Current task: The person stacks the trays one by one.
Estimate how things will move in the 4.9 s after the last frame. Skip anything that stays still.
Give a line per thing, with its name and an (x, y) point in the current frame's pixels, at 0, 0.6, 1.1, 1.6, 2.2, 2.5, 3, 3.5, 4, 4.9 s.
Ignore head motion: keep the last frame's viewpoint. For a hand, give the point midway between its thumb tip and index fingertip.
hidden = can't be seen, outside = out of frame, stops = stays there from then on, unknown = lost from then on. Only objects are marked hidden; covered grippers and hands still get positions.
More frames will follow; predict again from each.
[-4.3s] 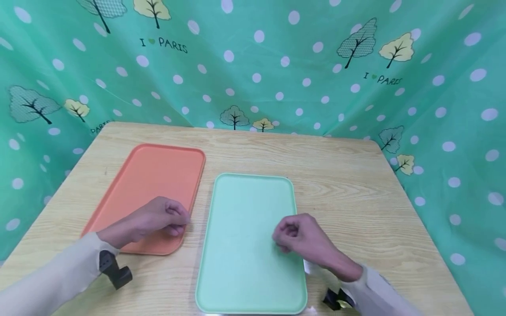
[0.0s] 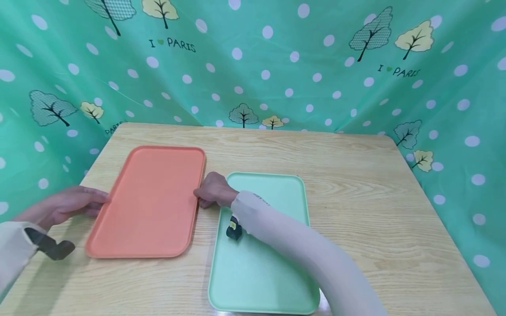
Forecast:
salmon-pink plastic tray: (153, 198) (156, 196) (173, 195) (198, 197) (222, 206) (233, 211) (247, 220) (256, 224) (261, 231) (264, 236)
right hand: (195, 199) (200, 186) (219, 183) (243, 187) (268, 201) (279, 207) (292, 216) (300, 222) (306, 228) (310, 232)

